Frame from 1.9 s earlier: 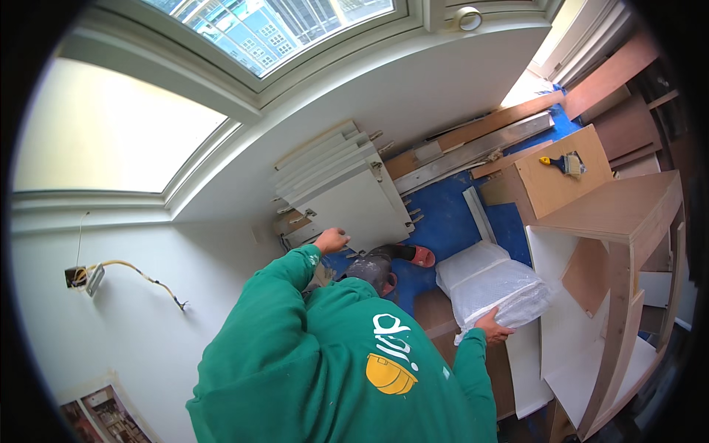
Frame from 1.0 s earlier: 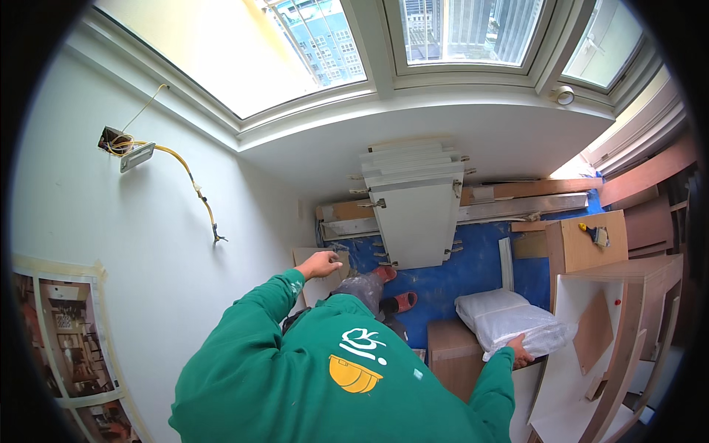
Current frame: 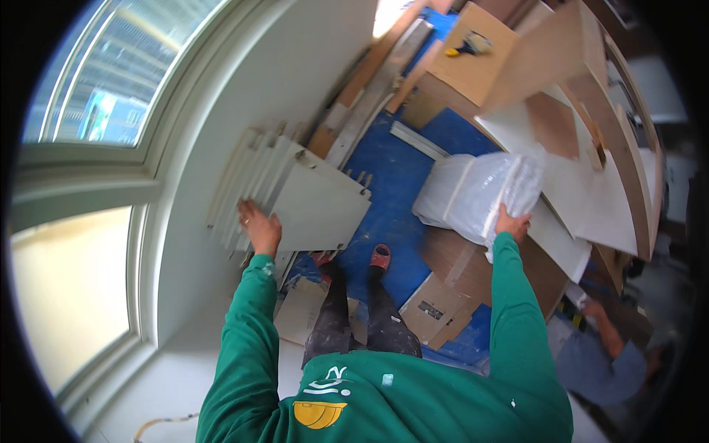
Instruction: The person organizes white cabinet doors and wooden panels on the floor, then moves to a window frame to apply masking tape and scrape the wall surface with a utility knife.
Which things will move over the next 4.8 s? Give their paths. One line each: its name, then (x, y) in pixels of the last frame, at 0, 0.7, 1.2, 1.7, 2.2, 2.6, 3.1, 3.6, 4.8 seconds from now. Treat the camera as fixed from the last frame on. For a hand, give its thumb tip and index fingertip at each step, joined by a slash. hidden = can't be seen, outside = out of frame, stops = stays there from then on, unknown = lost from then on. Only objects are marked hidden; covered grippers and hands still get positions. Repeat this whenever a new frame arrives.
pair of white and woodgrain cabinet doors: (312, 204) (312, 204) (312, 204) (312, 194) (313, 194) (318, 205) (326, 213) (339, 221) (356, 223)
left hand: (271, 215)/(245, 200) (272, 207)/(243, 194) (277, 200)/(245, 194) (276, 189)/(243, 190) (288, 197)/(254, 198) (299, 210)/(266, 209) (315, 231)/(285, 221) (336, 241)/(319, 235) (374, 236)/(359, 227)

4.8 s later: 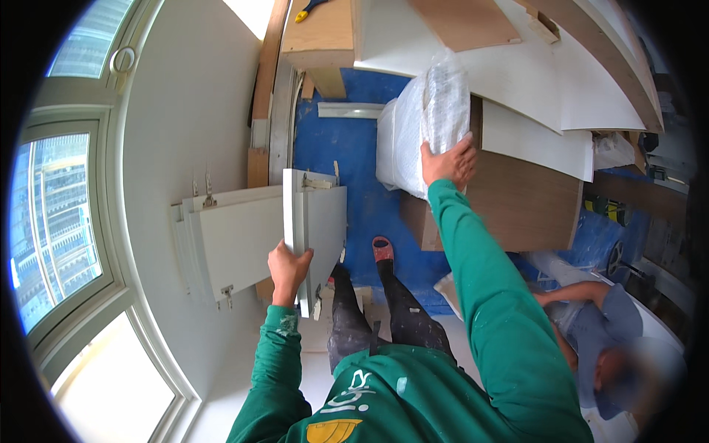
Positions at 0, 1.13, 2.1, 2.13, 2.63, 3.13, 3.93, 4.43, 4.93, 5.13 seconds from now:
pair of white and woodgrain cabinet doors: (315, 233) (367, 148) (379, 137) (380, 138) (375, 131) (375, 127) (387, 136) (383, 143) stops
left hand: (309, 251)/(294, 248) (374, 151)/(359, 147) (394, 150)/(373, 144) (394, 150)/(373, 144) (387, 145)/(367, 140) (387, 139)/(367, 136) (420, 139)/(391, 137) (423, 130)/(395, 130) (416, 127)/(395, 125) (419, 149)/(400, 137)
right hand: (427, 145)/(472, 135) (426, 144)/(471, 134) (428, 142)/(473, 133) (428, 143)/(473, 133) (424, 148)/(472, 130) (421, 167)/(470, 139) (419, 198)/(469, 173) (422, 196)/(471, 173) (424, 187)/(473, 163) (427, 176)/(475, 154)

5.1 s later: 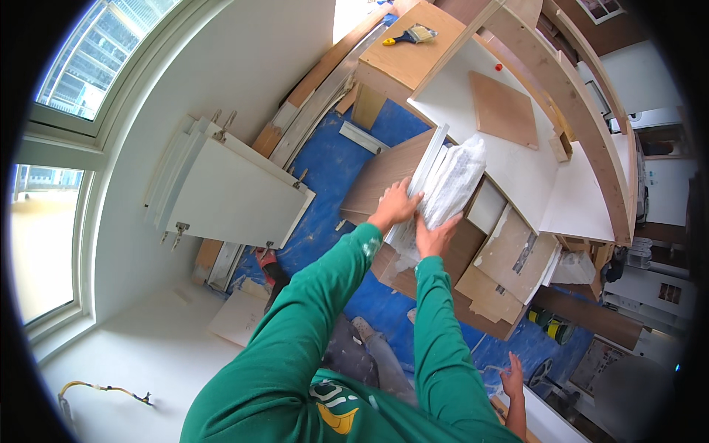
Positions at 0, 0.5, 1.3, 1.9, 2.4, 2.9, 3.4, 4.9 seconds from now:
left hand: (421, 189)/(409, 175) (413, 204)/(410, 194) (390, 246)/(392, 249) (388, 263)/(386, 259) (273, 207)/(268, 197) (189, 189)/(180, 158) (186, 190)/(179, 159) (202, 169)/(178, 164)
right hand: (418, 213)/(463, 214) (428, 196)/(471, 199) (441, 191)/(474, 196) (441, 192)/(473, 199) (446, 193)/(476, 200) (453, 192)/(475, 199) stops

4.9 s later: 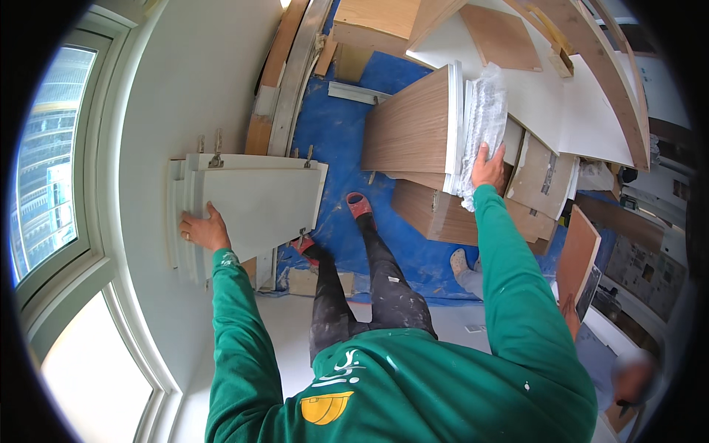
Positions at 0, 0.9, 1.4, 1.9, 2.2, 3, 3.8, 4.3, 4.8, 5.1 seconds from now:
pair of white and woodgrain cabinet doors: (257, 206) (256, 217) (266, 219) (286, 222) (298, 222) (299, 221) (301, 209) (324, 180) (346, 151) (356, 137)
left hand: (209, 205)/(182, 214) (225, 223)/(202, 223) (244, 231)/(224, 231) (275, 245)/(259, 242) (294, 247)/(277, 248) (304, 256)/(288, 253) (309, 229)/(291, 227) (336, 186)/(318, 183) (365, 156)/(348, 152) (379, 142)/(361, 137)
right hand: (484, 143)/(504, 145) (481, 144)/(501, 146) (477, 146)/(498, 146) (479, 145)/(499, 145) (481, 145)/(500, 145) (477, 146)/(497, 145) (475, 148)/(495, 146) stops

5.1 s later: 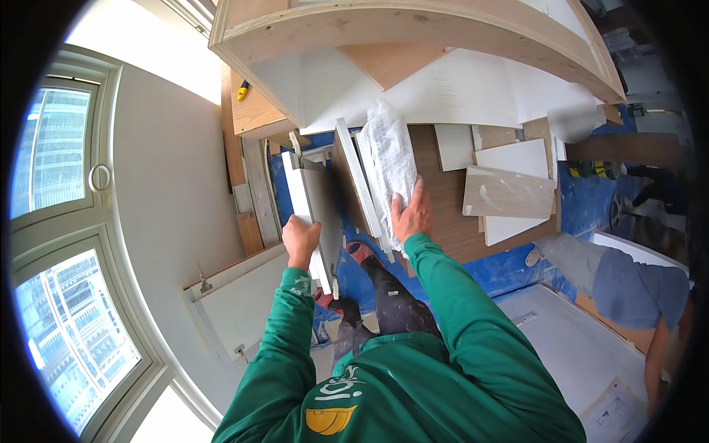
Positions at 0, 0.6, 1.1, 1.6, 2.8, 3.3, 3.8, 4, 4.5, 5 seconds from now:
pair of white and woodgrain cabinet doors: (312, 210) (305, 202) (305, 209) (307, 207) (327, 211) (326, 205) (332, 211) (340, 204) (345, 202) (347, 202)
left hand: (314, 223)/(300, 224) (308, 217)/(294, 217) (300, 221)/(287, 218) (312, 229)/(298, 227) (339, 229)/(325, 229) (334, 227)/(322, 225) (341, 225)/(329, 224) (347, 219)/(336, 218) (357, 217)/(345, 216) (360, 216)/(346, 213)
right hand: (396, 195)/(422, 176) (397, 191)/(423, 176) (395, 193)/(419, 178) (398, 188)/(427, 172) (395, 192)/(420, 175) outside outside outside outside outside

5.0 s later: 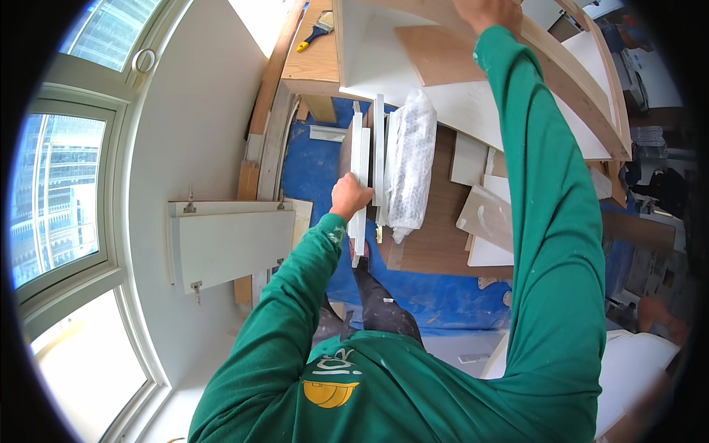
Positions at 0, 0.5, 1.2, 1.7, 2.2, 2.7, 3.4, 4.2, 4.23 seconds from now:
pair of white hinged cabinet doors: (235, 241) (235, 241) (235, 241) (223, 240) (231, 243) (257, 249) (265, 235) (304, 195) (306, 194)
left hand: (366, 189)/(353, 184) (278, 249)/(268, 245) (193, 252)/(172, 250) (191, 244)/(170, 248) (202, 256)/(186, 258) (242, 274)/(231, 272) (252, 246)/(240, 243) (302, 186)/(287, 186) (304, 185)/(289, 185)

